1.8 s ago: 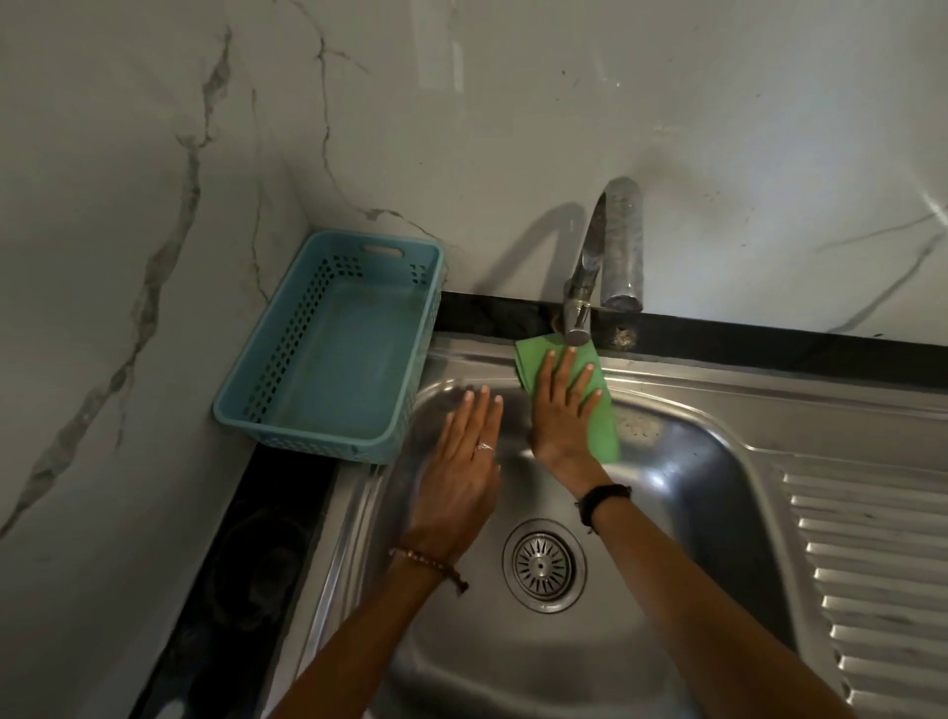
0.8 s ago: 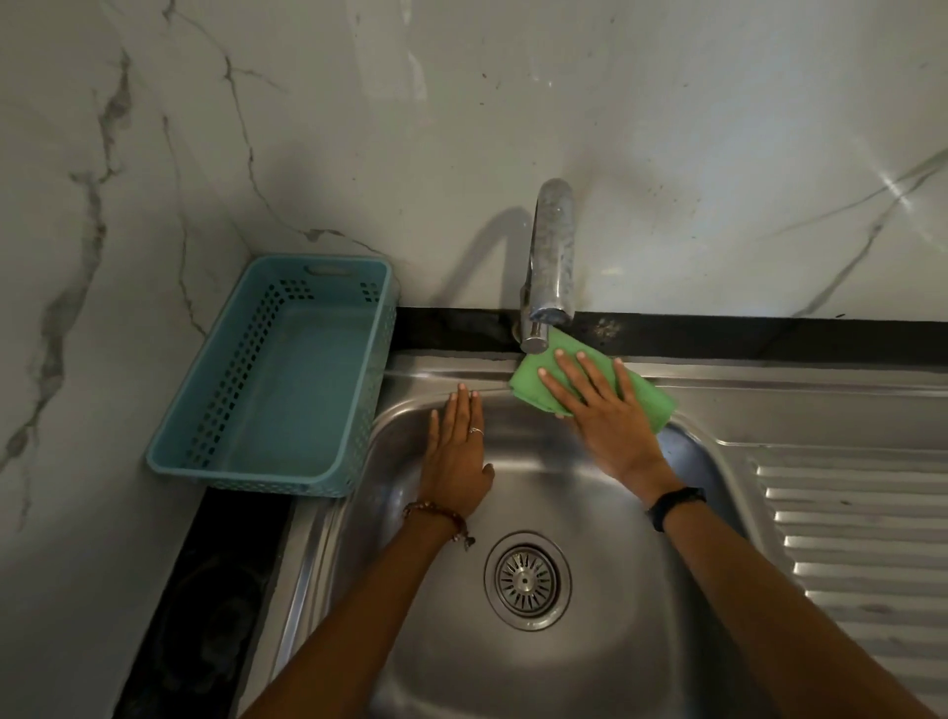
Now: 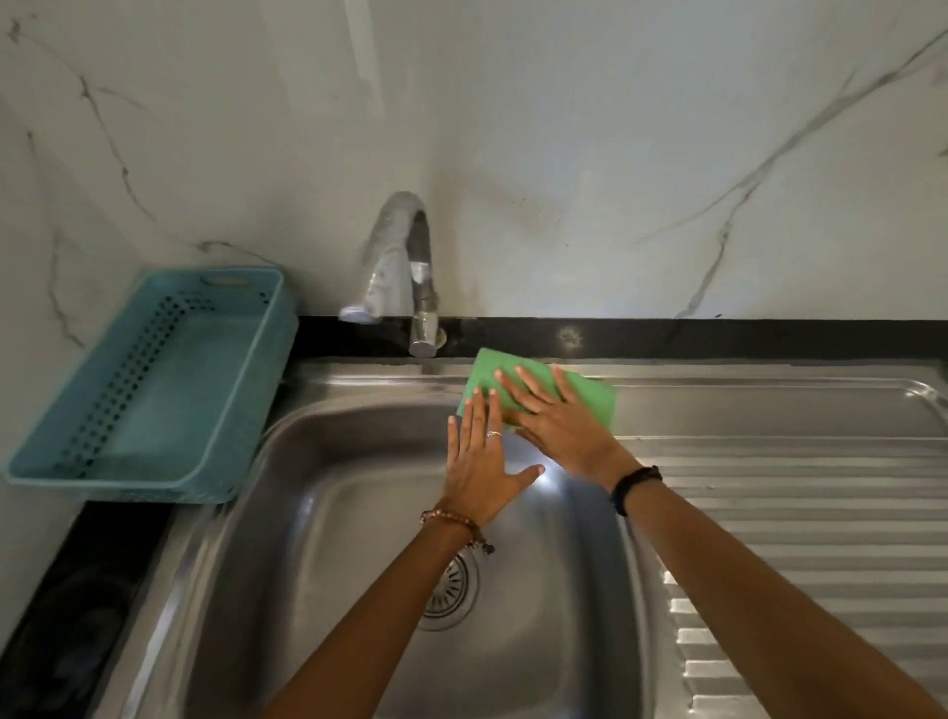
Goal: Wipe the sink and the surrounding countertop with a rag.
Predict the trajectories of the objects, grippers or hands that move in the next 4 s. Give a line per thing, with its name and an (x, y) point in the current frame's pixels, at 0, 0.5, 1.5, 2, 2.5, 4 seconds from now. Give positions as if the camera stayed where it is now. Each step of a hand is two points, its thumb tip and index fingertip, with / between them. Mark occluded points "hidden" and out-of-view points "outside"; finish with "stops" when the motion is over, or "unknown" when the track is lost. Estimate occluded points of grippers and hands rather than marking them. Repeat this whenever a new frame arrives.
green cleaning rag: (538, 391) (689, 399) (712, 402) (900, 402) (816, 422) outside
left hand: (549, 464)/(486, 387) (686, 474)/(579, 400) (735, 463)/(681, 390) (792, 476)/(746, 415) (790, 472)/(744, 412) outside
right hand: (522, 433)/(498, 400) (676, 431)/(639, 397) (682, 431)/(668, 385) (865, 410)/(863, 371) (792, 432)/(769, 395) outside

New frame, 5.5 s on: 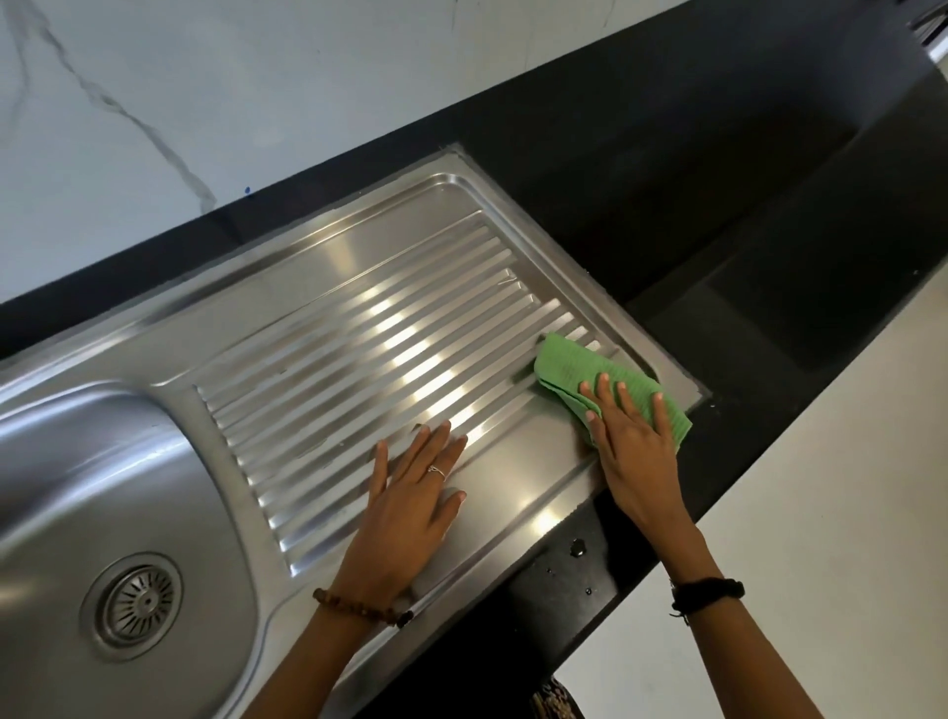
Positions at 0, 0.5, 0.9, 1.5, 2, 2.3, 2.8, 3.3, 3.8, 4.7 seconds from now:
green cleaning rag: (610, 391) (514, 399) (414, 354) (448, 151) (444, 244) (438, 241) (299, 321) (217, 383) (253, 424) (472, 294)
left hand: (464, 490)/(462, 425) (455, 478)/(445, 433) (384, 354)/(396, 332) (349, 323)/(335, 299) (329, 408)/(221, 375) (334, 406)/(242, 371) (320, 403)/(207, 369) (296, 455)/(144, 459) (314, 505)/(204, 491) (358, 515)/(282, 461)
right hand: (588, 415)/(589, 377) (536, 411)/(512, 427) (477, 303)/(432, 325) (390, 163)/(392, 190) (401, 227)/(420, 183) (394, 219)/(438, 180) (231, 327)/(286, 250) (147, 420)/(143, 363) (189, 455)/(171, 412) (436, 281)/(434, 239)

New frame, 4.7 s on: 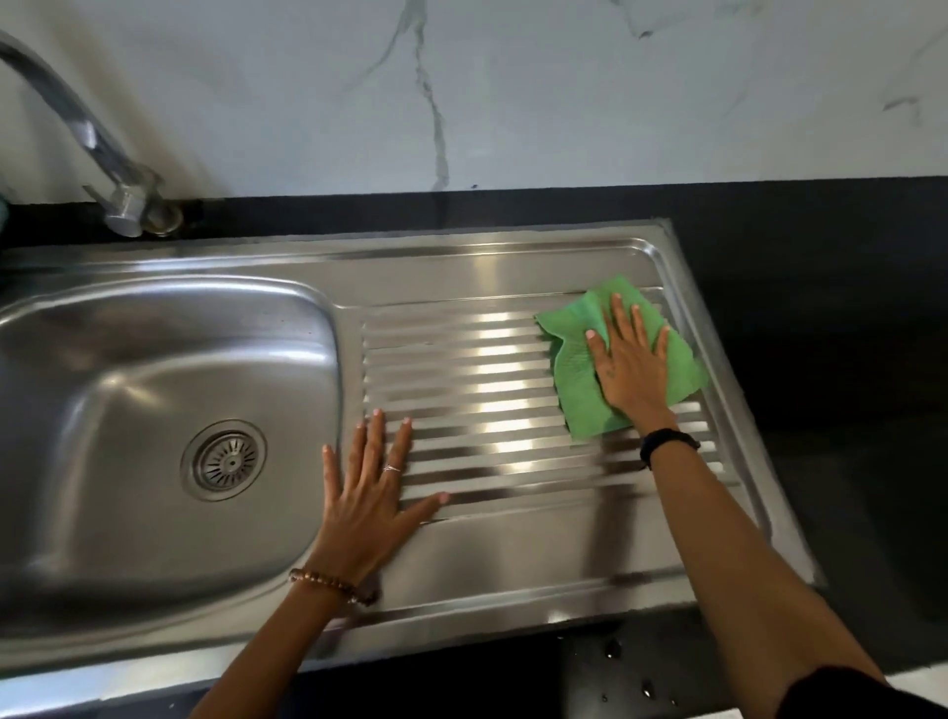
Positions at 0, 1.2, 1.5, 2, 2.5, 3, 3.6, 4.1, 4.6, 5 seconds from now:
green cleaning rag: (619, 359) (496, 414) (427, 414) (420, 399) (393, 440) (478, 451) (680, 444) (695, 505) (571, 513) (419, 502)
left hand: (442, 498)/(400, 417) (381, 547)/(341, 452) (383, 542)/(331, 464) (388, 539)/(327, 462) (392, 551)/(322, 498) (453, 561)/(366, 492) (462, 574)/(390, 497) (460, 580)/(389, 498) (415, 598)/(328, 507) (358, 603)/(310, 548)
right hand: (593, 333)/(610, 295) (455, 386)/(486, 348) (380, 391)/(403, 351) (363, 386)/(403, 348) (339, 452)/(351, 393) (437, 449)/(453, 392) (659, 424)/(682, 381) (653, 510)/(685, 451) (515, 528)/(530, 459) (362, 529)/(372, 457)

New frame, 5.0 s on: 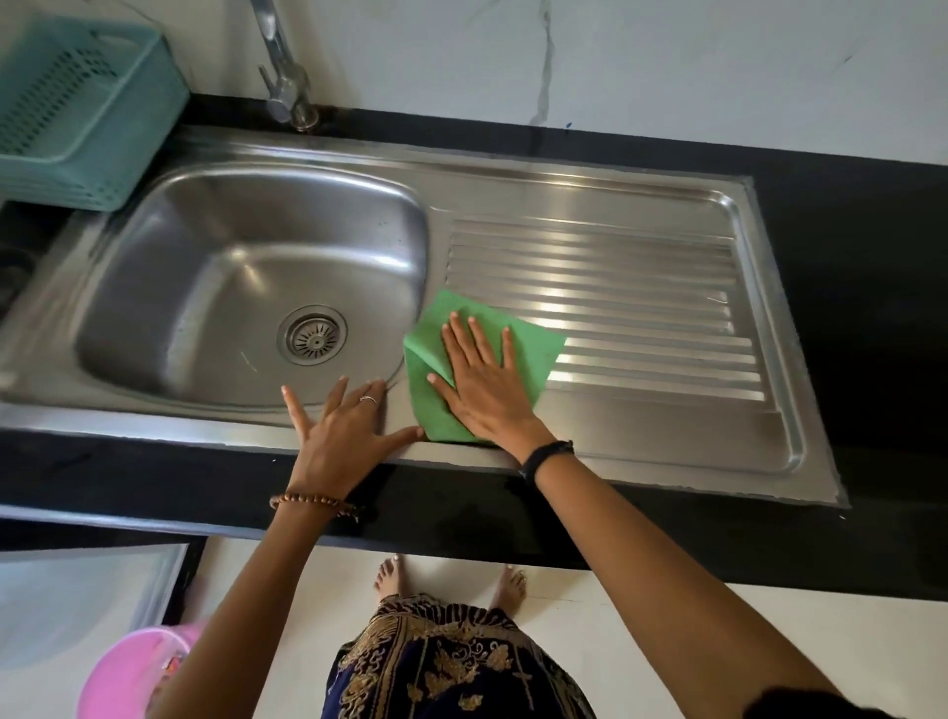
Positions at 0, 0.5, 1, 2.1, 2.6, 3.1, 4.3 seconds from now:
green cleaning rag: (480, 366) (552, 384) (642, 403) (239, 420) (253, 413) (122, 410) (67, 330)
left hand: (421, 422)/(386, 382) (398, 431)/(365, 412) (400, 432)/(364, 408) (151, 449)/(140, 395) (102, 409)/(54, 372) (28, 395)/outside (7, 278)/(37, 247)
right hand: (431, 374)/(447, 323) (511, 402)/(504, 351) (596, 421)/(583, 370) (224, 412)/(196, 386) (230, 438)/(194, 403) (99, 419)/(78, 397) (9, 327)/(37, 281)

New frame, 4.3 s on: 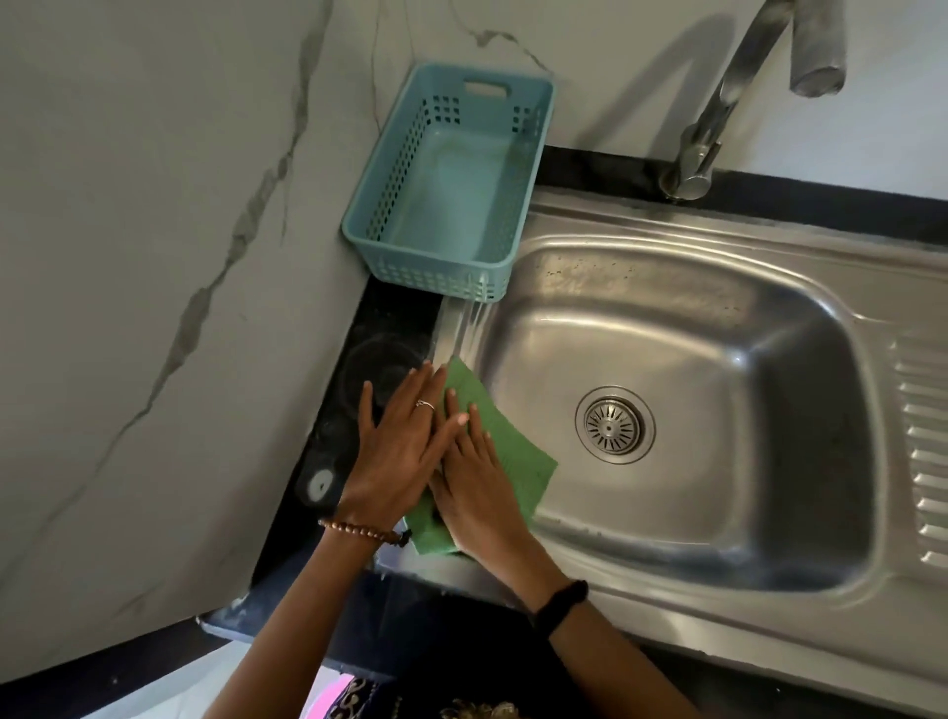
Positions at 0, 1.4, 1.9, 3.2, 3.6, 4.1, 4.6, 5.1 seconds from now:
green cleaning rag: (477, 460) (533, 281) (652, 254) (806, 301) (825, 315) (809, 325) (796, 387) (799, 501)
left hand: (462, 418)/(443, 357) (491, 364)/(459, 328) (485, 396)/(470, 335) (605, 316)/(621, 221) (630, 349)/(643, 256) (598, 351)/(604, 264) (629, 512)/(598, 423) (588, 624)/(564, 494)
right hand: (423, 455)/(436, 394) (509, 284)/(519, 237) (656, 293)/(635, 223) (795, 338)/(817, 269) (792, 334)/(834, 266) (813, 361)/(792, 289) (770, 416)/(779, 373) (778, 531)/(796, 519)

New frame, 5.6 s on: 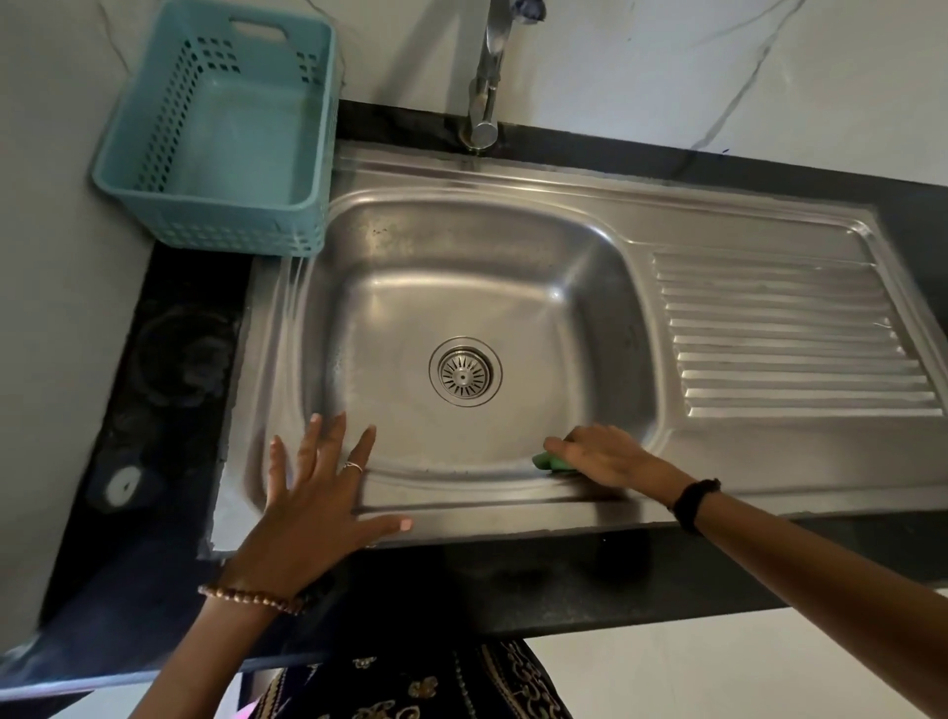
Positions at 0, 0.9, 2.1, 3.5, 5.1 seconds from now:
green cleaning rag: (560, 461) (499, 469) (334, 269) (402, 230) (544, 245)
left hand: (411, 525)/(363, 408) (389, 512)/(310, 436) (371, 413)/(304, 334) (361, 386)/(319, 299) (422, 250)/(433, 184)
right hand: (545, 447)/(570, 467) (499, 461)/(511, 473) (322, 242)/(301, 250) (407, 227)/(400, 216) (542, 241)/(535, 246)

